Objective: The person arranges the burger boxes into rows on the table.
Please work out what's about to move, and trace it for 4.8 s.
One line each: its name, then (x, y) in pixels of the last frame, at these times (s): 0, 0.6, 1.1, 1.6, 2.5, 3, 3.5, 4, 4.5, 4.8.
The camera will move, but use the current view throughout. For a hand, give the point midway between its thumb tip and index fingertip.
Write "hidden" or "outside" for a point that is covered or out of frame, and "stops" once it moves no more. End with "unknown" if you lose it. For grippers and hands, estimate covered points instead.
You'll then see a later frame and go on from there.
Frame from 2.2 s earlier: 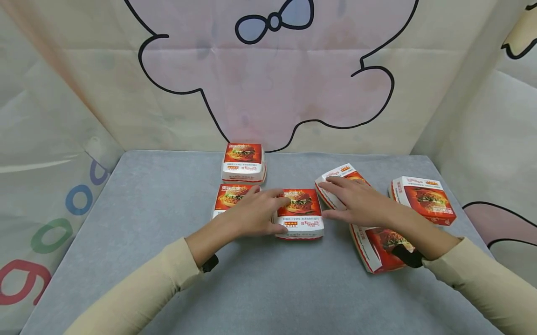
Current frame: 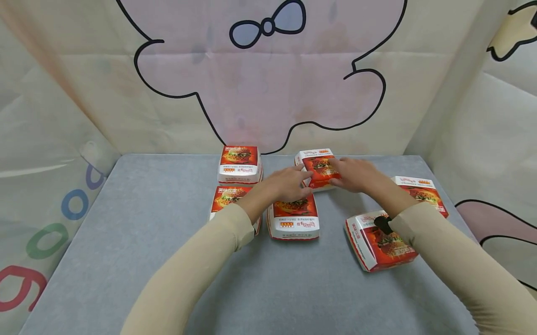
red and white burger box: (318, 169) (308, 167) (307, 166) (308, 165) (302, 164) stops
left hand: (318, 183) (314, 182) (312, 180) (306, 173) (298, 174) (297, 175) (294, 174) (295, 178) (294, 178) (291, 176)
right hand: (334, 173) (325, 170) (321, 170) (319, 166) (312, 170) (314, 169) (315, 166) (309, 164) stops

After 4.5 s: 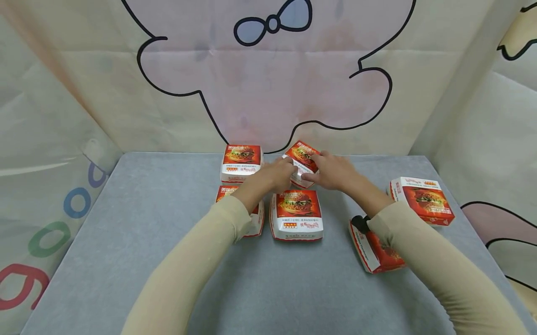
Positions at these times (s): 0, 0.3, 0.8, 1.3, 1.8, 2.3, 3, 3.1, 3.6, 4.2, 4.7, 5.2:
left hand: (298, 178) (294, 176) (295, 174) (293, 177) (292, 179) (291, 177) (323, 180) (331, 187) (355, 214) (369, 237) (374, 246) (370, 249)
right hand: (312, 168) (312, 167) (311, 168) (312, 165) (311, 165) (311, 164) (351, 175) (359, 180) (389, 204) (398, 226) (394, 226) (387, 221)

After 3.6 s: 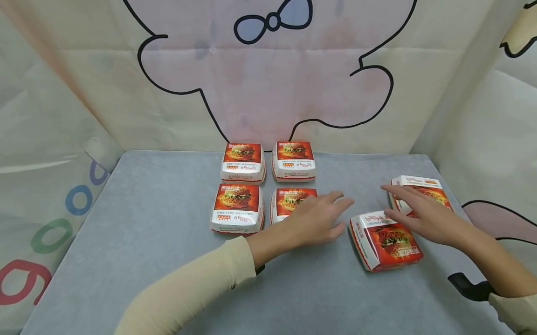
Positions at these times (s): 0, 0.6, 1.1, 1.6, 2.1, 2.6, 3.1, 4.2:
red and white burger box: (385, 240) (386, 239) (385, 239) (379, 234) (375, 229) (371, 224) (367, 218) (362, 209)
left hand: (354, 213) (369, 235) (374, 244) (370, 248) (368, 247) (366, 245) (363, 237) (359, 227)
right hand: (389, 202) (398, 224) (394, 224) (387, 220) (378, 214) (372, 209) (370, 204) (376, 205)

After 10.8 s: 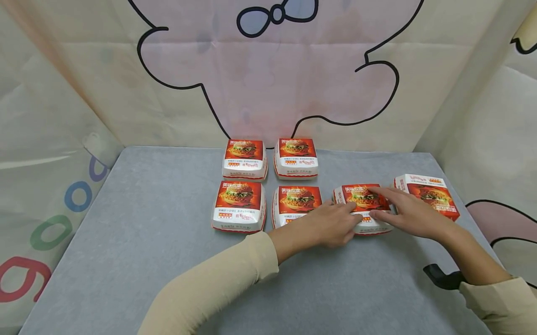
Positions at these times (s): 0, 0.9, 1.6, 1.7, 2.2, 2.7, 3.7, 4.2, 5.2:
red and white burger box: (427, 197) (427, 197) (422, 197) (422, 198) (421, 198) (422, 198) (404, 181) (391, 172) (378, 164)
left hand: (364, 230) (363, 231) (362, 230) (362, 230) (364, 223) (357, 183) (345, 164) (349, 164) (355, 194)
right hand: (375, 203) (376, 203) (399, 188) (408, 185) (434, 185) (436, 187) (417, 170) (402, 163) (387, 155)

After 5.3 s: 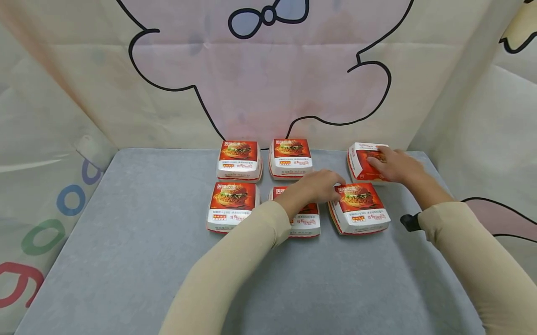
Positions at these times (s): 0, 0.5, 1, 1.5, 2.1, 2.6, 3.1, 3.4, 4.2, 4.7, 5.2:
red and white burger box: (371, 163) (360, 162) (349, 163) (343, 162) stops
left hand: (349, 193) (351, 179) (349, 178) (347, 181) (347, 183) (346, 181) (346, 182) (345, 183) (343, 175) (343, 179) (341, 184)
right hand: (379, 154) (369, 154) (358, 155) (352, 156) stops

